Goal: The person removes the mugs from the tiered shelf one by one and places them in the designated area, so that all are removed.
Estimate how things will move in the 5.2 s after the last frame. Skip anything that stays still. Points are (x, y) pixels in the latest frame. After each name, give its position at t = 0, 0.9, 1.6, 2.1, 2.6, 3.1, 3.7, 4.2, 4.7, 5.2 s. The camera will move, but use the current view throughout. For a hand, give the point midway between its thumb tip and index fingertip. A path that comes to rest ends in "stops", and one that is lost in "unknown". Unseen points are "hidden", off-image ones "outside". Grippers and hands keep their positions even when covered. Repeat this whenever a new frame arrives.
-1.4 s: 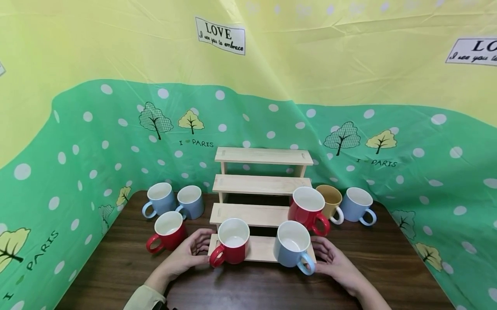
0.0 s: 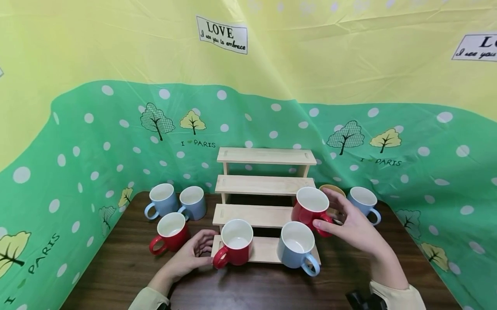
red mug: (311, 208) (310, 208) (311, 208) (310, 209) (310, 209) (314, 209) (325, 207) (342, 207) (355, 209) (352, 212)
right hand: (328, 205) (322, 201) (321, 202) (321, 201) (321, 200) (324, 200) (337, 198) (357, 197) (369, 200) (366, 204)

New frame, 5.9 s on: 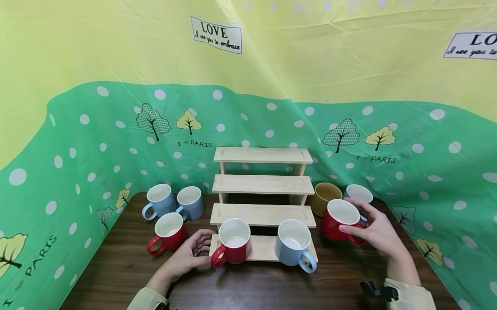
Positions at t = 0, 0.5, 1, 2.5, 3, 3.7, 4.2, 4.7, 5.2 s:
red mug: (340, 220) (338, 225) (336, 228) stops
right hand: (352, 213) (349, 219) (347, 220) (347, 218) (341, 214) (317, 226) (311, 229) (303, 235) (300, 237)

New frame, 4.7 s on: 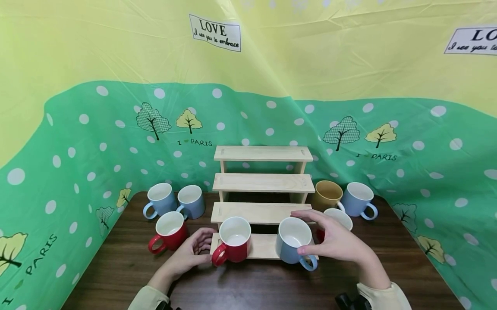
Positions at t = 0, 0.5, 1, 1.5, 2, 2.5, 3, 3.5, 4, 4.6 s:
light blue mug: (294, 240) (293, 240) (293, 240) (293, 240) (295, 240) (309, 236) (337, 237) (362, 227) (377, 218) (381, 222)
right hand: (303, 233) (300, 236) (299, 236) (300, 237) (300, 237) (318, 232) (346, 232) (372, 218) (388, 208) (394, 214)

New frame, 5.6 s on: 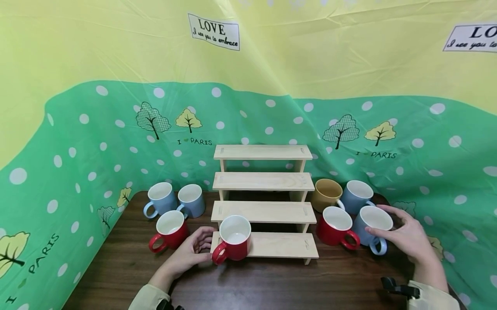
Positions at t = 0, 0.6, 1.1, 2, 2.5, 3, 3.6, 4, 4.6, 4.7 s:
right hand: (384, 218) (382, 219) (382, 217) (384, 216) (381, 209) (346, 226) (320, 243) (315, 245) stops

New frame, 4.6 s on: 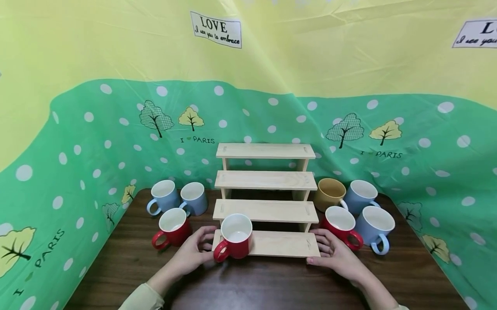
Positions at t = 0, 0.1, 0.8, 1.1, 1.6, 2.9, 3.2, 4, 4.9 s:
red mug: (236, 236) (236, 236) (236, 236) (236, 236) (236, 236) (236, 236) (236, 236) (222, 228) (171, 201)
left hand: (225, 242) (225, 242) (218, 236) (216, 228) (231, 227) (246, 231) (246, 231) (230, 223) (177, 193)

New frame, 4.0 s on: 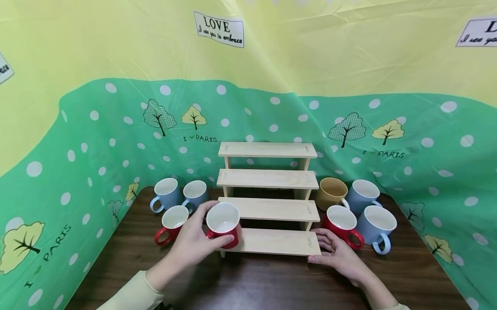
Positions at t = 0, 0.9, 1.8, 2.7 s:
red mug: (224, 226) (174, 198) (140, 199) (142, 216)
left hand: (232, 221) (180, 191) (142, 192) (146, 209)

